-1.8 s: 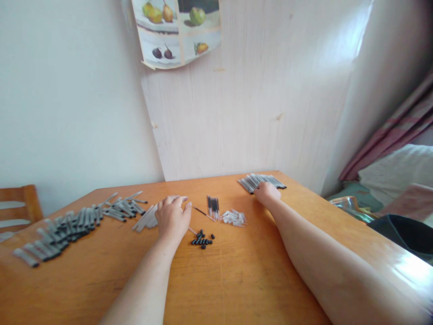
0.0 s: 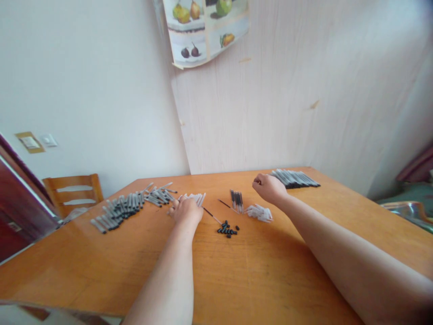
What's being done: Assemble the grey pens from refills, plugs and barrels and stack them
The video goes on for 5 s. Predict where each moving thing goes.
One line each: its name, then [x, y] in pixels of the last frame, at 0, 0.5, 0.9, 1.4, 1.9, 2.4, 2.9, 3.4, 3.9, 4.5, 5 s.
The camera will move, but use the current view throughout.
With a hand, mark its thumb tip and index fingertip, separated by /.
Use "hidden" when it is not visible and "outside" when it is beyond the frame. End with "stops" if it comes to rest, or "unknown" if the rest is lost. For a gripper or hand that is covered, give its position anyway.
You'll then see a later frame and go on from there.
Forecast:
grey pen barrel: hidden [200, 198] [223, 191] [218, 186] [209, 188] [202, 192] [201, 193] stops
left hand: [198, 207]/[196, 204] [198, 204]/[194, 203] [215, 199]/[215, 199] [217, 189]/[215, 185] [207, 184]/[207, 185] [203, 183]/[203, 183] stops
right hand: [255, 184]/[256, 186] [256, 184]/[257, 186] [244, 188]/[237, 176] [235, 193]/[232, 193] [236, 193]/[233, 193] [248, 197]/[246, 199] [245, 214]/[244, 215] [247, 206]/[246, 208] [238, 211]/[241, 213] stops

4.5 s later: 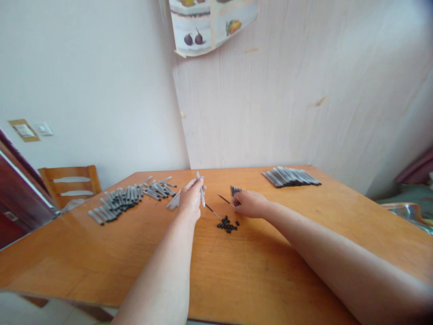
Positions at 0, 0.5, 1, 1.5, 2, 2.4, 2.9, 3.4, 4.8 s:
grey pen barrel: [201, 190] [201, 190] [203, 183] [206, 186] [209, 189] [215, 189] [214, 189] [213, 185] [219, 188]
black ink refill: [227, 201] [223, 207] [230, 184] [231, 172] [231, 179] [224, 185] hidden hidden hidden
small black end plug: [237, 223] [237, 223] [237, 223] [237, 223] [237, 223] [237, 223] [237, 223] [237, 223] [233, 177]
left hand: [204, 178]/[204, 179] [204, 179]/[204, 179] [208, 180]/[208, 178] [211, 187]/[212, 182] [216, 190]/[217, 185] [223, 192]/[226, 185] [222, 190]/[224, 183] [220, 187]/[221, 182] [228, 191]/[230, 185]
right hand: [239, 209]/[238, 209] [238, 210]/[239, 211] [242, 184]/[240, 182] [247, 168]/[248, 163] [246, 170]/[246, 167] [238, 176]/[240, 175] [238, 177]/[240, 178] [245, 213]/[242, 213] [235, 178]/[235, 180]

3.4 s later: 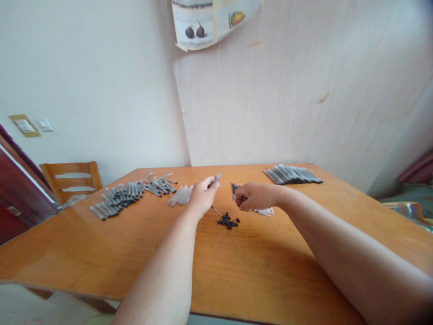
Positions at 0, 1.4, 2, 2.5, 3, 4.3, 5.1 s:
grey pen barrel: [214, 181] [220, 185] [221, 186] [222, 187] [222, 183] [213, 205] [202, 319]
small black end plug: [238, 220] [234, 174] [232, 178] [233, 179] [229, 174] [201, 185] hidden
left hand: [220, 184]/[221, 179] [229, 188]/[231, 182] [230, 190]/[233, 184] [231, 190]/[234, 184] [230, 187]/[231, 182] [194, 181]/[198, 185] [173, 292]/[187, 266]
right hand: [246, 210]/[242, 210] [236, 175]/[236, 176] [235, 178]/[235, 179] [235, 180]/[235, 182] [235, 172]/[240, 178] [225, 227]/[229, 229] outside

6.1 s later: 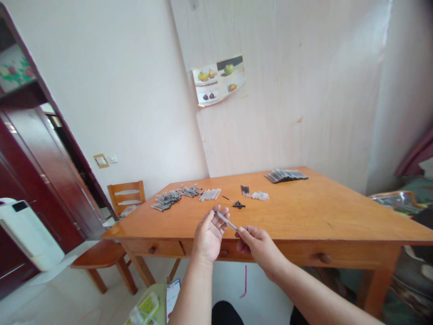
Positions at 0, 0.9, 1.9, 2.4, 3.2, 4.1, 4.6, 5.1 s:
grey pen barrel: [227, 221] [227, 223] [227, 223] [228, 218] [219, 203] stops
left hand: [214, 213]/[218, 210] [212, 215]/[214, 211] [211, 215]/[213, 212] [216, 213]/[219, 208] [224, 203]/[223, 205] stops
right hand: [239, 228]/[238, 240] [239, 232]/[242, 235] [241, 231]/[243, 242] [242, 226]/[243, 238] [256, 208]/[257, 212] [266, 190]/[265, 192] [259, 192]/[259, 193] [258, 195]/[260, 195]

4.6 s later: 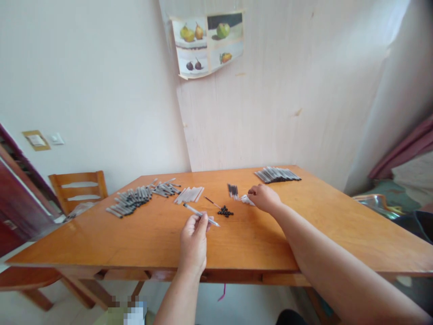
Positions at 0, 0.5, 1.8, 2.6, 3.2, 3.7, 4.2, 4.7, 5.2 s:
small black end plug: [185, 205] [185, 205] [173, 218] [177, 215] [178, 216] [178, 214] [176, 208] [180, 204] [199, 196]
clear pen cap: hidden [248, 200] [222, 213] [216, 218] [214, 220] [213, 220] [212, 220] [211, 222] [214, 228]
left hand: [207, 217]/[208, 218] [207, 217]/[208, 218] [200, 216]/[198, 217] [204, 217]/[202, 216] [204, 217]/[204, 217] [204, 217]/[204, 218] [207, 217]/[207, 216] [206, 217]/[205, 214] [214, 218]/[211, 210]
right hand: [250, 196]/[249, 196] [248, 200]/[249, 199] [226, 212]/[228, 212] [219, 219]/[221, 220] [217, 222]/[221, 223] [217, 222]/[221, 224] [213, 221]/[216, 225] [221, 212]/[223, 215] [224, 208]/[226, 210]

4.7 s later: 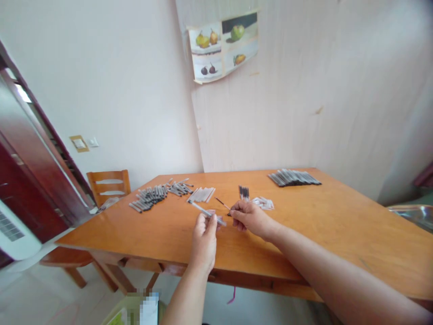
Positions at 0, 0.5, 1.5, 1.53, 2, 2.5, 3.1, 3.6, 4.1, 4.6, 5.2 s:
grey pen barrel: [208, 213] [217, 212] [234, 214] [234, 213] [236, 217] [237, 217] [256, 180] [287, 174] stops
small black end plug: [192, 202] [210, 196] hidden hidden hidden hidden hidden hidden hidden hidden hidden
clear pen cap: [221, 222] [224, 228] hidden hidden hidden [227, 217] [245, 177] hidden hidden hidden hidden
left hand: [216, 216]/[215, 214] [224, 218]/[221, 210] [235, 224]/[236, 220] [234, 224]/[236, 220] [228, 221]/[228, 217] [228, 221]/[229, 217] [227, 219]/[219, 210] [228, 220]/[220, 212] stops
right hand: [231, 213]/[233, 216] [234, 209]/[236, 211] [242, 198]/[242, 198] [242, 198]/[243, 198] [254, 215]/[253, 216] [254, 216]/[254, 218] [271, 186]/[271, 189] [293, 180]/[292, 183] [291, 180]/[290, 182] [289, 182]/[288, 185] [290, 187]/[287, 189]

